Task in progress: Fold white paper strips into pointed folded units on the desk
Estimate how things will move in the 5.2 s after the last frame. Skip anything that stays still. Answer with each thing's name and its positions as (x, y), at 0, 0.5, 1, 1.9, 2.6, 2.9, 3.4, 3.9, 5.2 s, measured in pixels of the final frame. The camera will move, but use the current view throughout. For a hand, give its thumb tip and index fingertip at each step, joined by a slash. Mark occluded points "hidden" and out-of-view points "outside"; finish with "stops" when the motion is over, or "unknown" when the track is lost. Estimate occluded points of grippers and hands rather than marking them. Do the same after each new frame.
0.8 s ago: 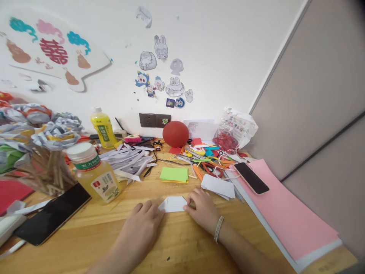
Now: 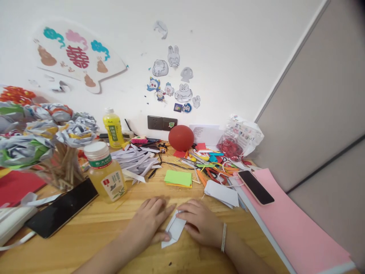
white paper strip: (174, 228) (171, 219) (173, 217) (173, 214) (173, 213) (170, 214) (171, 215) (172, 215) (177, 215)
left hand: (170, 235)/(176, 206) (164, 226)/(158, 227) (159, 219)/(158, 228) (162, 214)/(161, 220) (165, 226)/(169, 222) (157, 237)/(162, 221) (159, 225)/(163, 226) (164, 221)/(163, 227) (168, 217)/(167, 221)
right hand: (185, 226)/(175, 221) (184, 215)/(183, 216) (182, 217)/(184, 224) (179, 217)/(183, 216) (180, 215)/(184, 217) (181, 215)/(184, 215) (181, 215)/(176, 212) (179, 215)/(176, 217) (177, 220)/(178, 216)

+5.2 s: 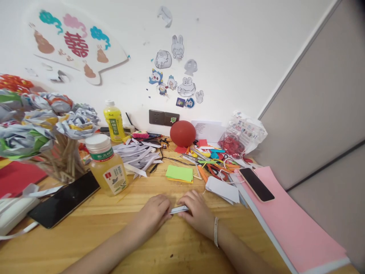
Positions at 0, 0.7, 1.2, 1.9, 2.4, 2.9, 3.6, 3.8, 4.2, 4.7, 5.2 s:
white paper strip: (178, 209) (176, 214) (176, 211) (144, 162) hidden hidden hidden hidden hidden hidden hidden
white paper strip: (222, 189) (222, 189) (222, 189) (222, 189) (222, 189) (213, 184) (181, 221) (175, 215) stops
left hand: (170, 210)/(168, 214) (170, 213)/(161, 228) (168, 212)/(158, 227) (150, 178)/(149, 181) (162, 194)/(164, 185) (164, 199)/(169, 195) (173, 219)/(168, 226) (166, 218)/(162, 226) (167, 214)/(164, 220) (179, 235)/(182, 222) (180, 236)/(182, 220)
right hand: (178, 214)/(179, 210) (183, 213)/(184, 216) (187, 208)/(190, 215) (190, 202)/(194, 211) (214, 189)/(213, 184) (214, 185)/(208, 185) (177, 241)/(177, 220) (183, 225)/(182, 225) (186, 215)/(185, 217) (186, 211)/(184, 213) (185, 210)/(183, 213)

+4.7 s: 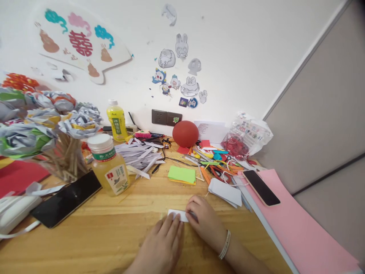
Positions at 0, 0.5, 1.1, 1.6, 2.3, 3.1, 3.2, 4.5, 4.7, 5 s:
left hand: (181, 238)/(184, 225) (182, 239)/(184, 223) (170, 245)/(180, 224) (165, 234)/(173, 219) (178, 230)/(176, 235) (176, 230)/(177, 235) (176, 229)/(175, 233) (178, 221)/(174, 226) stops
right hand: (188, 213)/(186, 216) (187, 212)/(186, 215) (189, 221)/(190, 206) (199, 223)/(196, 207) (187, 222)/(178, 224) (180, 234)/(184, 230) (180, 233)/(185, 228) (183, 225)/(186, 223) (180, 234)/(185, 222) (183, 230)/(187, 221)

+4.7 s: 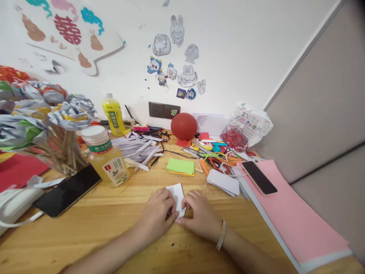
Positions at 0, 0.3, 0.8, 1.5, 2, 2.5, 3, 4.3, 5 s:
white paper strip: (177, 199) (178, 201) (178, 201) (180, 211) (175, 212) (178, 203) (176, 204) (179, 204) (180, 201)
left hand: (176, 211)/(173, 215) (176, 211)/(173, 215) (176, 211)/(172, 213) (164, 226)/(177, 224) (171, 214)/(181, 218) (170, 213)/(170, 220) (172, 215)/(172, 223) (176, 213)/(174, 217) (177, 208)/(175, 212)
right hand: (179, 221)/(184, 210) (182, 218)/(185, 209) (181, 218)/(184, 204) (194, 196)/(194, 187) (178, 218)/(182, 226) (184, 210)/(183, 215) (180, 220)/(182, 221) (178, 218)/(184, 213) (182, 211)/(185, 211)

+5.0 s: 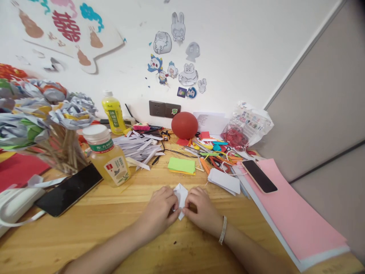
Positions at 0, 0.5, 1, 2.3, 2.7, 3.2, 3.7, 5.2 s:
left hand: (179, 207)/(176, 211) (178, 209)/(176, 211) (179, 209)/(175, 211) (172, 202)/(173, 203) (173, 204)/(167, 211) (175, 204)/(170, 209) (173, 196)/(171, 204) (168, 200)/(166, 204)
right hand: (183, 210)/(187, 210) (186, 226)/(181, 224) (188, 229)/(182, 227) (187, 218)/(190, 206) (188, 207)/(192, 209) (190, 199)/(192, 204) (187, 198)/(190, 197) (185, 197)/(191, 200)

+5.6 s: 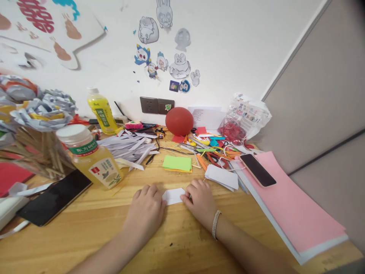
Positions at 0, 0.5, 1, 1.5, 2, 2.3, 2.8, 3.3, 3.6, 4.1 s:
white paper strip: (173, 196) (173, 197) (175, 196) (172, 215) (173, 198) (173, 194) (175, 198) (175, 195) (175, 196) (174, 199)
left hand: (162, 199)/(160, 201) (164, 222)/(164, 204) (162, 218)/(165, 203) (169, 218)/(172, 193) (161, 199)/(162, 198) (160, 199)/(163, 198) (165, 202)/(165, 205) (165, 198)/(165, 205) (165, 196)/(164, 204) (165, 212)/(165, 214)
right hand: (182, 195)/(187, 198) (183, 195)/(188, 198) (189, 194)/(184, 194) (179, 211)/(171, 206) (184, 201)/(181, 197) (184, 201)/(183, 199) (184, 199)/(184, 200) (184, 198)/(185, 200) (183, 197)/(185, 200) (185, 212)/(180, 207)

